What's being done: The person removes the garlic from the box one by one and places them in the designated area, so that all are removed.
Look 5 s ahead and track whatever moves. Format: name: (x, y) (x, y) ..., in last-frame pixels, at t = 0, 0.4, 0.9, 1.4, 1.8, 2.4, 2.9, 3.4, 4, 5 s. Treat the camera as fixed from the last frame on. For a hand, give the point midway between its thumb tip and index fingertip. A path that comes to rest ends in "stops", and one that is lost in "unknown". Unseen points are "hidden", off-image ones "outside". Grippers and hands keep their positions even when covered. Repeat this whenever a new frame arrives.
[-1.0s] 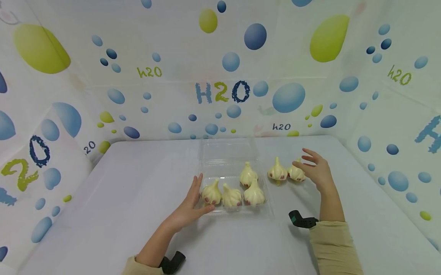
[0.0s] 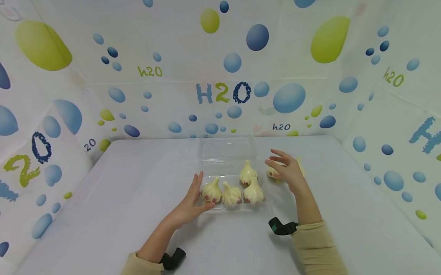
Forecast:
garlic bulb: (247, 175) (247, 175) (247, 175) (247, 175) (241, 174) (240, 173) (240, 168) (242, 164) (259, 157) (291, 152)
right hand: (263, 155) (250, 157) (239, 164) (233, 169) (232, 171) (232, 172) (234, 164) (236, 160) (254, 153) (286, 148)

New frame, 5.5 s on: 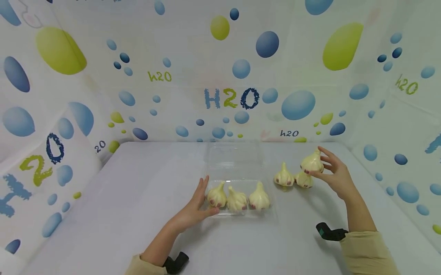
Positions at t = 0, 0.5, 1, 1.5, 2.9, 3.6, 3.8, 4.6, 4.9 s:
garlic bulb: (312, 163) (318, 166) (322, 169) (323, 175) (321, 178) stops
right hand: (308, 158) (315, 160) (320, 162) (319, 170) (323, 168) (329, 158) (325, 155) (294, 157) (279, 159)

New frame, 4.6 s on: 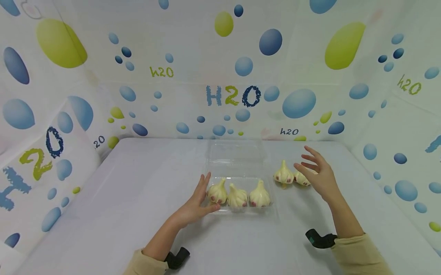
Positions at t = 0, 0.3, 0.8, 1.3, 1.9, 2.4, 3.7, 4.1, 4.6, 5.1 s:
garlic bulb: (218, 193) (218, 193) (218, 193) (218, 193) (218, 193) (218, 193) (215, 192) (215, 189) (216, 180) (226, 172)
right hand: (295, 155) (280, 157) (255, 158) unknown

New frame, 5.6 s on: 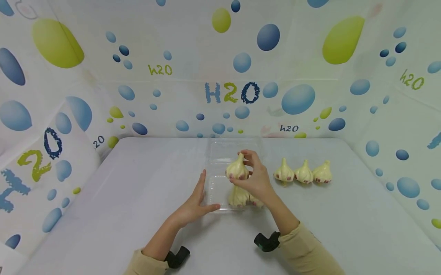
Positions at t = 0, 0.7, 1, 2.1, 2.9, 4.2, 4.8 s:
garlic bulb: (236, 170) (258, 170) (268, 172) (288, 179) (289, 188) stops
right hand: (230, 165) (251, 166) (262, 168) (283, 176) (282, 183) (284, 179) (278, 174)

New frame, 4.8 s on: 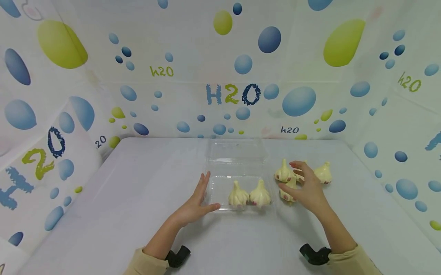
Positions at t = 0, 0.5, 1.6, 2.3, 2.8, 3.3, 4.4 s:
garlic bulb: (238, 196) (238, 196) (238, 196) (238, 196) (238, 196) (235, 196) (233, 187)
right hand: (279, 174) (272, 172) (243, 175) (228, 182) (225, 188) (221, 191) (222, 181)

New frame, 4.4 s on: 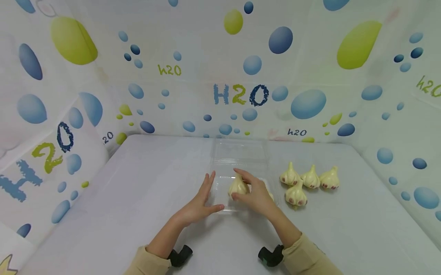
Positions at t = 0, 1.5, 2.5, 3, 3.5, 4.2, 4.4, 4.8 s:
garlic bulb: (238, 188) (277, 179) (311, 179) (322, 182) (323, 186) (317, 194) stops
right hand: (227, 182) (269, 173) (305, 174) (316, 175) (318, 181) (310, 189) stops

